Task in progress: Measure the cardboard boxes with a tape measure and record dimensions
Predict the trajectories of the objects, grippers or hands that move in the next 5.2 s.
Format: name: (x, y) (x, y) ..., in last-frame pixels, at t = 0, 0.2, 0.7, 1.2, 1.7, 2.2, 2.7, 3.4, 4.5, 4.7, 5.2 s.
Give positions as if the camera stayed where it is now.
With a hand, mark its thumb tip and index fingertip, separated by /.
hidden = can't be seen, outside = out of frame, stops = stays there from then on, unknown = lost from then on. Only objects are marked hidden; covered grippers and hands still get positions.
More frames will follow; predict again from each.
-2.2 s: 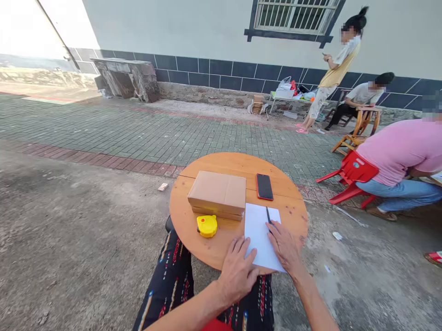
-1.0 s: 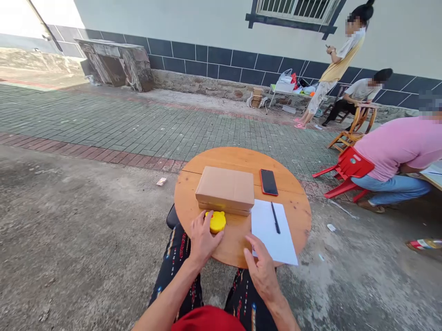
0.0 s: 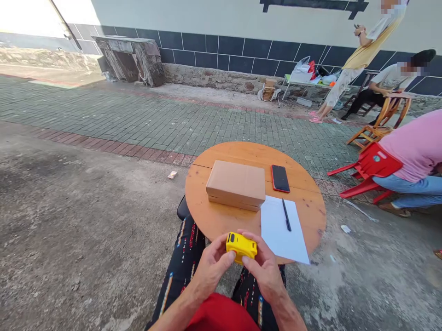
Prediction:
yellow tape measure: (241, 246) (242, 251) (244, 265) (277, 259) (277, 246) (265, 210) (259, 210) (263, 245) (248, 265) (250, 271) (282, 257)
brown cardboard box: (236, 185) (236, 185) (236, 185) (236, 185) (236, 185) (236, 177) (238, 173) (234, 194) stops
left hand: (235, 254)/(237, 237) (231, 247)/(232, 234) (229, 253)/(234, 254) (211, 179)/(206, 169) (216, 186)/(213, 179) (211, 173)/(204, 168) (216, 172)/(216, 168) (212, 205)/(211, 193) (234, 255)/(229, 260) (235, 261)/(229, 265) (208, 222)/(203, 234)
right hand: (244, 256)/(244, 236) (243, 260)/(241, 239) (248, 275)/(236, 251) (279, 243)/(270, 234) (280, 232)/(272, 225) (266, 199)/(267, 193) (257, 201)/(259, 188) (259, 231)/(262, 214) (247, 291)/(248, 240) (244, 289)/(245, 257) (276, 266)/(274, 249)

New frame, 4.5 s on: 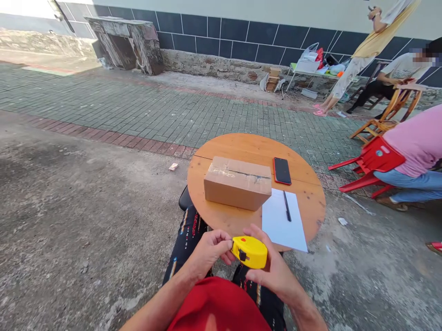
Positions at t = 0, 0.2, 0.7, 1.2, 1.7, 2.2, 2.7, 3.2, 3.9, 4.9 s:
yellow tape measure: (250, 251) (252, 256) (284, 243) (289, 172) (286, 169) (290, 170) (295, 170) stops
left hand: (236, 242)/(231, 246) (237, 247)/(231, 251) (212, 210)/(207, 221) (215, 153)/(209, 161) (218, 159)/(212, 164) (222, 158)/(217, 164) (224, 156)/(219, 161) (225, 157)/(219, 160) (220, 158)/(217, 161) (224, 156)/(218, 161)
right hand: (249, 273)/(250, 228) (245, 272)/(247, 244) (276, 252)/(276, 237) (281, 176)/(287, 168) (279, 171)/(284, 166) (285, 174)/(287, 168) (289, 175)/(292, 170) stops

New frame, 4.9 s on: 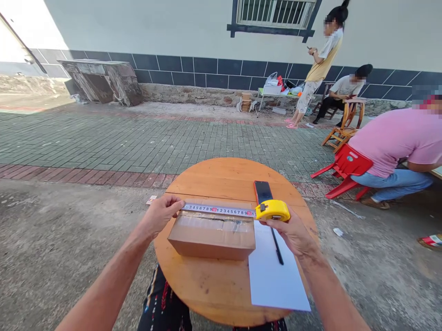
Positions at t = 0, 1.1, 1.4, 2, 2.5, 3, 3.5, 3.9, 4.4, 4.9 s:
yellow tape measure: (272, 211) outside outside outside outside outside outside outside outside outside
left hand: (187, 201)/(183, 208) (233, 197)/(238, 200) (236, 199)/(240, 203) (240, 206)/(240, 213) (243, 209)/(243, 215) (244, 209)/(242, 215) (243, 208)/(242, 214) (227, 213)/(232, 206) (185, 324)/(189, 311) outside/(211, 317)
right hand: (266, 220)/(269, 206) outside/(259, 309) outside/(252, 299) unknown

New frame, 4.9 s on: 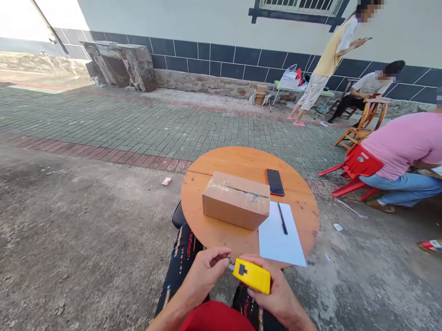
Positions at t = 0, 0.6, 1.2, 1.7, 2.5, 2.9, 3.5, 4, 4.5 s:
yellow tape measure: (251, 275) (269, 235) (268, 190) (271, 193) (268, 195) (274, 196) (235, 231) (235, 236) (234, 238)
left hand: (230, 261)/(233, 254) (212, 206)/(209, 197) (209, 191)/(204, 200) (214, 188)/(215, 189) (199, 186)/(193, 197) (203, 177)/(199, 186) (239, 172)/(235, 173) (237, 176)/(235, 177) (238, 176)/(235, 174)
right hand: (250, 292)/(241, 262) (266, 245)/(263, 226) (267, 194)/(262, 187) (267, 202)/(263, 188) (267, 208)/(262, 190) (270, 208)/(267, 195) (223, 234)/(240, 207) (225, 240)/(240, 215) (223, 243)/(237, 216)

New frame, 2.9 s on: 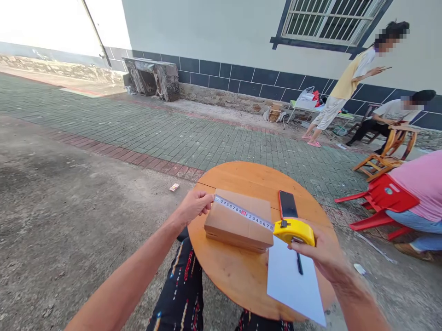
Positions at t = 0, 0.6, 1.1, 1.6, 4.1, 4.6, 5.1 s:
yellow tape measure: (294, 232) (242, 266) (242, 272) (241, 274) (240, 273) (243, 263) (245, 265)
left hand: (215, 196)/(209, 206) (253, 193)/(247, 193) (250, 197)/(246, 197) (250, 197)/(247, 195) (250, 196)/(248, 193) (251, 195)/(247, 193) (245, 190)/(244, 196)
right hand: (287, 245)/(283, 226) (230, 268)/(252, 238) (232, 275)/(251, 246) (229, 278)/(248, 247) (227, 277)/(247, 247) (229, 265)/(248, 240) (233, 269)/(251, 243)

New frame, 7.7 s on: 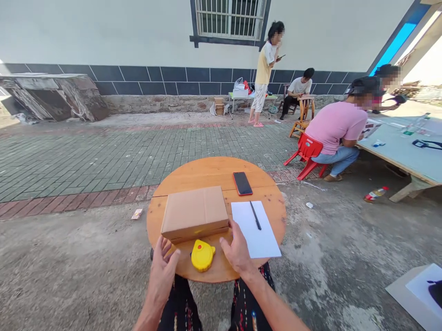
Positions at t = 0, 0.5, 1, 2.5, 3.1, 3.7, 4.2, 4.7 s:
yellow tape measure: (202, 256) (202, 256) (190, 246) stops
black pen: (255, 215) (255, 214) (265, 212) (274, 211) (270, 213) (267, 214) stops
left hand: (178, 244)/(163, 233) (197, 264)/(184, 243) (197, 252)/(184, 236) (244, 261)/(247, 242) (259, 247)/(257, 233) stops
right hand: (225, 237)/(228, 217) (253, 224)/(251, 221) (268, 220)/(267, 214) (270, 202)/(264, 203) (255, 206)/(255, 208) (254, 207)/(252, 210) stops

